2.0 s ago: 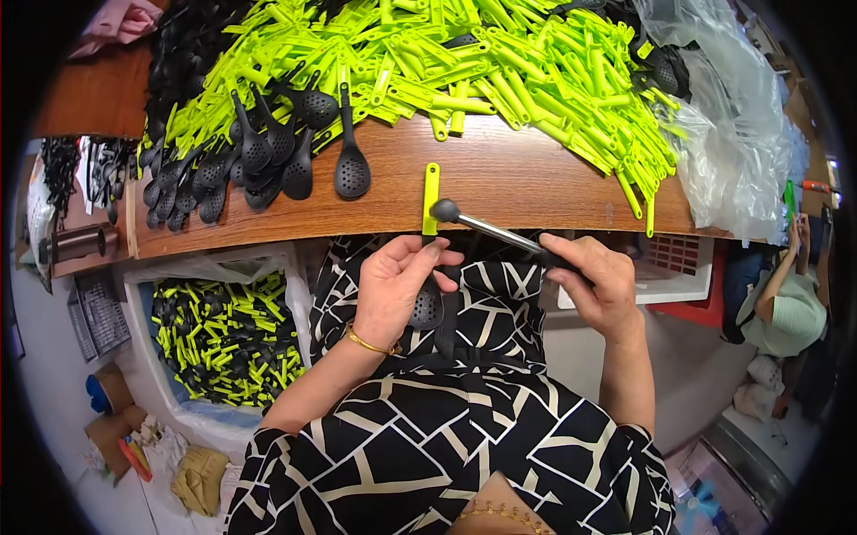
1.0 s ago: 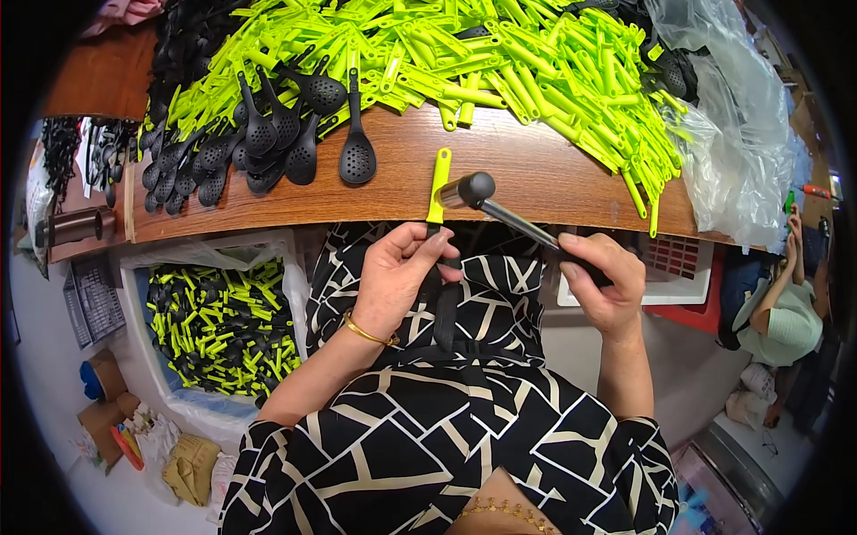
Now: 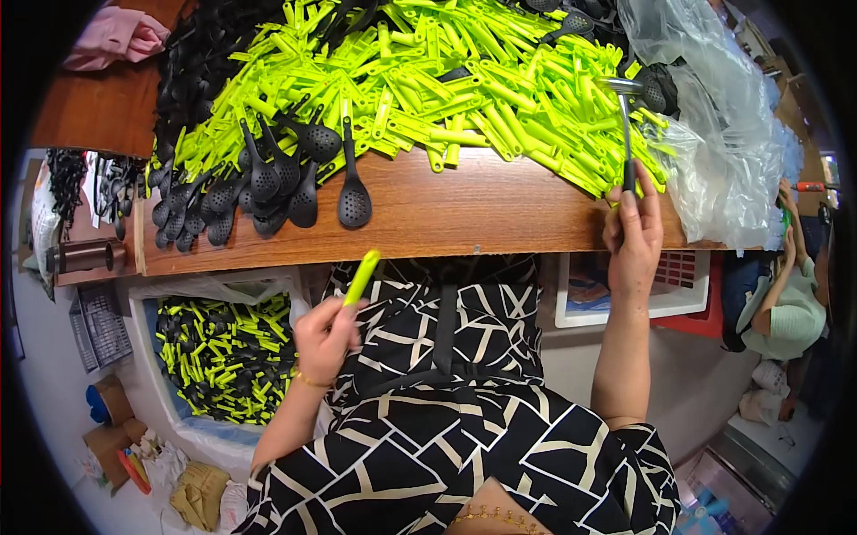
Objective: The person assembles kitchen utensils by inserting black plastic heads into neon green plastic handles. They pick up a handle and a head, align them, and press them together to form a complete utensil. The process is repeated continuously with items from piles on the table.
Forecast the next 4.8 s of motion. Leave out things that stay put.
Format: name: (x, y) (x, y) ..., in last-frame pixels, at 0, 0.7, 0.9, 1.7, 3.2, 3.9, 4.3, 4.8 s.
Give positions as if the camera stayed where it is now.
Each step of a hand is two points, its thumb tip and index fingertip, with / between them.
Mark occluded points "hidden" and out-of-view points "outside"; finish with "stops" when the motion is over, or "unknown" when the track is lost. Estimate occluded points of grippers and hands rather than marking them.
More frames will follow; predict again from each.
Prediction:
small hammer with black grip: (627, 140) (632, 122) stops
black slotted spoon with green handle: (349, 163) (349, 163) (350, 158) (403, 204) (378, 296) (393, 275) (394, 284) (273, 340)
green handle cover: (459, 136) (459, 136) (458, 140) (445, 177) (398, 276) (395, 235) (399, 253) (273, 319)
left hand: (350, 305)/(362, 305) (324, 206)/(303, 187) (357, 151)/(337, 134) (412, 207)/(410, 174) (386, 300)/(389, 284) (395, 280)/(399, 269) (389, 273)/(408, 271) (277, 336)/(274, 335)
right hand: (628, 192)/(636, 163) (507, 155)/(507, 133) (474, 153)/(475, 136) (473, 184)/(461, 165) (422, 269)/(407, 259) (394, 253)/(382, 223) (399, 256)/(387, 218) (451, 173)/(449, 154)

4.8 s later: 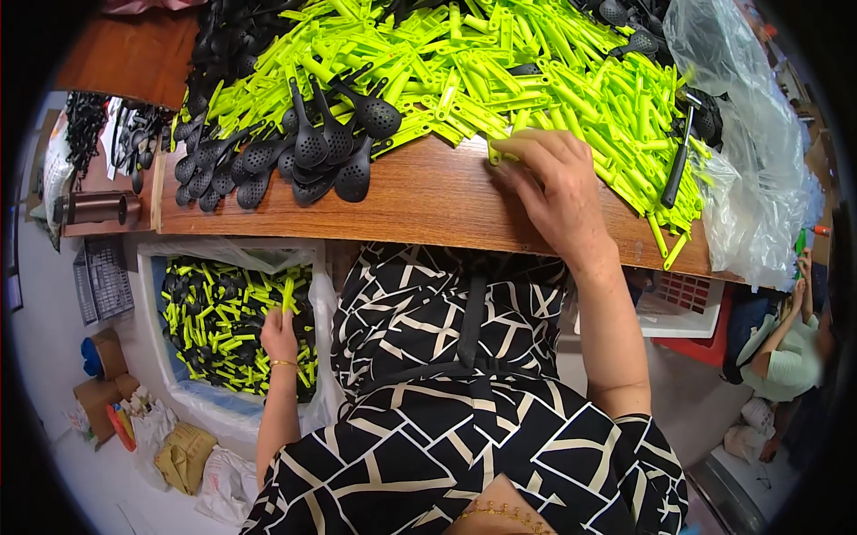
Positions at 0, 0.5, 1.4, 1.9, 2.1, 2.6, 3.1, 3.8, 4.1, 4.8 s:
black slotted spoon with green handle: (362, 104) (362, 104) (350, 98) (408, 113) (426, 141) (410, 148) (401, 145) (441, 161) (461, 178) (460, 185)
green handle cover: hidden hidden hidden hidden hidden hidden (492, 137) (497, 154) (525, 150) (493, 173)
left hand: (290, 312)/(286, 310) (251, 273)/(255, 270) (369, 94)/(355, 89) (419, 134)/(421, 105) (427, 141)/(439, 130) (409, 145)/(420, 136) (404, 145)/(413, 132) (446, 165)/(453, 143) (460, 191)/(467, 161) (469, 191)/(472, 167)
right hand: (506, 167)/(507, 148) (534, 132)/(541, 129) (499, 136)/(499, 116) (526, 142)/(514, 118) (505, 134)/(489, 117) (553, 139)/(549, 114) (510, 166)/(507, 146) (509, 159)/(504, 150) (531, 170)/(522, 145) (512, 181)/(509, 160)

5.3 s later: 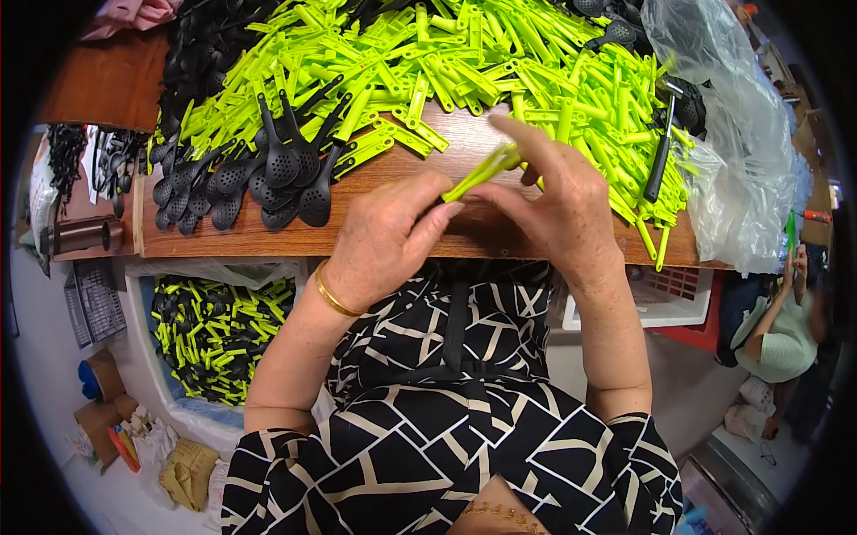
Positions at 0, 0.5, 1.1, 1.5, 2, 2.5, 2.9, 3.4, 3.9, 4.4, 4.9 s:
black slotted spoon with green handle: (438, 203) (416, 247) hidden hidden hidden hidden hidden hidden hidden hidden hidden
green handle cover: (479, 177) (455, 228) hidden hidden hidden hidden hidden hidden hidden hidden hidden
black slotted spoon with green handle: (327, 173) (327, 173) (327, 173) (327, 173) (338, 136) (421, 195) (422, 206) (413, 227) (364, 269) hidden hidden
green handle cover: hidden hidden (428, 132) (458, 139) (486, 186) (472, 167) (463, 181) (435, 190) (383, 242) hidden hidden
left hand: (451, 208)/(451, 193) (423, 251)/(426, 231) (307, 335)/(301, 336) (213, 257)/(216, 261) (352, 135)/(344, 120) (421, 206)/(431, 183) (436, 211)/(440, 192) (418, 230)/(420, 215) (365, 263)/(369, 256) (304, 328)/(300, 326) (243, 283)/(242, 281)
right hand: (489, 189)/(496, 128) (441, 244)/(435, 200) (441, 141)/(434, 129) (484, 146)/(463, 125) (478, 190)/(490, 178) (467, 176)/(467, 153) (458, 191)/(463, 164) (439, 203)/(441, 153) (402, 247)/(402, 209) (581, 129)/(575, 96) (572, 155)/(575, 137)

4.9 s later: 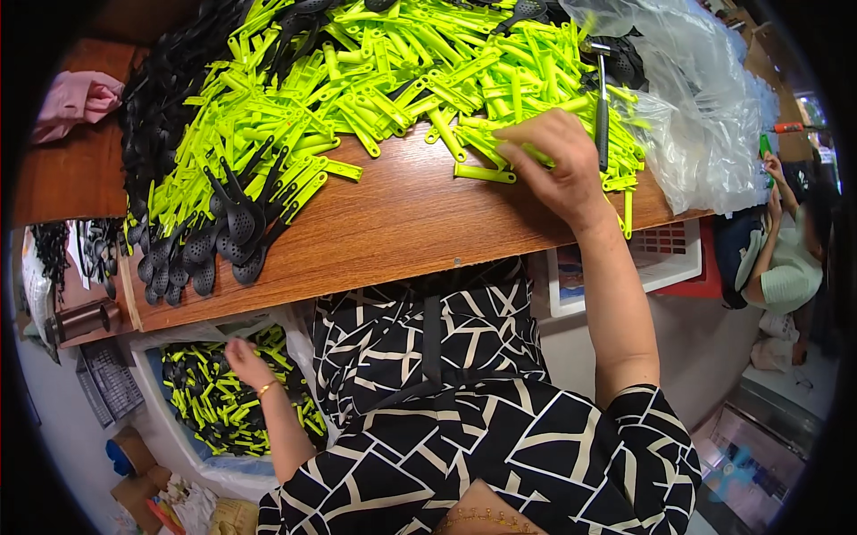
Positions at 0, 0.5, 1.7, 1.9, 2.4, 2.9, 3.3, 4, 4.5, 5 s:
black slotted spoon with green handle: hidden hidden (318, 172) (328, 169) (355, 179) (338, 176) (348, 178) (352, 188) (323, 190) (349, 202)
left hand: (240, 338)/(239, 335) (297, 203)/(281, 175) (318, 178)/(314, 158) (328, 178)/(325, 157) (356, 190)/(351, 154) (343, 183)/(337, 156) (353, 191)/(346, 167) (358, 195)/(349, 164) (317, 194)/(341, 175) (350, 203)/(353, 183)
right hand: (505, 146)/(503, 128) (472, 155)/(446, 135) (510, 108)/(508, 98) (529, 96)/(524, 81) (520, 110)/(517, 99) (401, 172)/(379, 136) (489, 84)/(482, 67) (511, 68)/(498, 49) (441, 72)/(433, 61) (496, 60)/(485, 48)

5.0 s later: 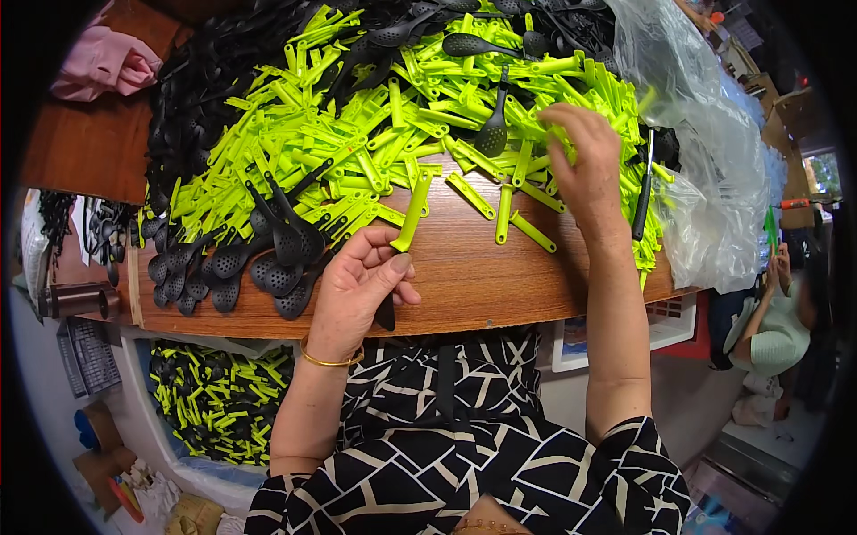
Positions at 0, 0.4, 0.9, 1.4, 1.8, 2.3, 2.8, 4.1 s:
black slotted spoon with green handle: (398, 254) (403, 251) (409, 246) (429, 259) (430, 275) (403, 335) (276, 390) hidden
green handle cover: hidden (501, 173) (473, 201) (460, 242) (462, 250) (433, 313) (270, 371) hidden
left hand: (401, 256)/(402, 234) (412, 253)/(412, 233) (424, 258)/(429, 224) (435, 267)/(438, 236) (436, 278)/(436, 269) (407, 335)/(412, 318) (279, 386)/(277, 383) (179, 304)/(176, 291)
right hand: (553, 134)/(547, 121) (498, 169)/(500, 158) (494, 207)/(489, 189) (487, 236)/(478, 223) (471, 261)/(463, 204) (430, 330)/(426, 315) (455, 203)/(462, 187) (495, 135)/(502, 123)

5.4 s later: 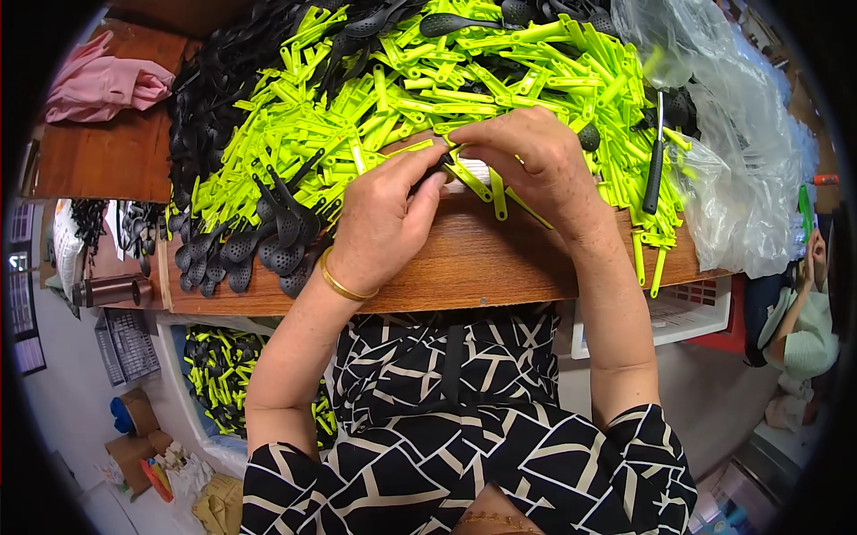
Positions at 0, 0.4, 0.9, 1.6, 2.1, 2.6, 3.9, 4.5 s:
black slotted spoon head: (428, 174) (438, 193) (446, 196) (416, 278) (405, 271) (407, 272) (411, 276) (412, 294)
flat green handle half: (462, 147) (466, 190) (464, 192) (456, 214) (428, 186) (431, 186) (432, 187) (438, 214)
green handle cover: hidden hidden hidden hidden (477, 134) (526, 134) (440, 211) (434, 227)
left hand: (438, 178)/(441, 150) (430, 202)/(444, 189) (433, 213)/(446, 191) (439, 253)/(442, 240) (423, 226)/(430, 213) (424, 225)/(432, 213) (428, 229)/(437, 210) (441, 235)/(448, 225)
right hand: (469, 159)/(459, 141) (477, 197)/(476, 186) (465, 196)/(467, 181) (486, 195)/(478, 180) (501, 131)/(497, 124) (526, 131)/(531, 106) (459, 202)/(445, 192) (447, 225)/(433, 206)

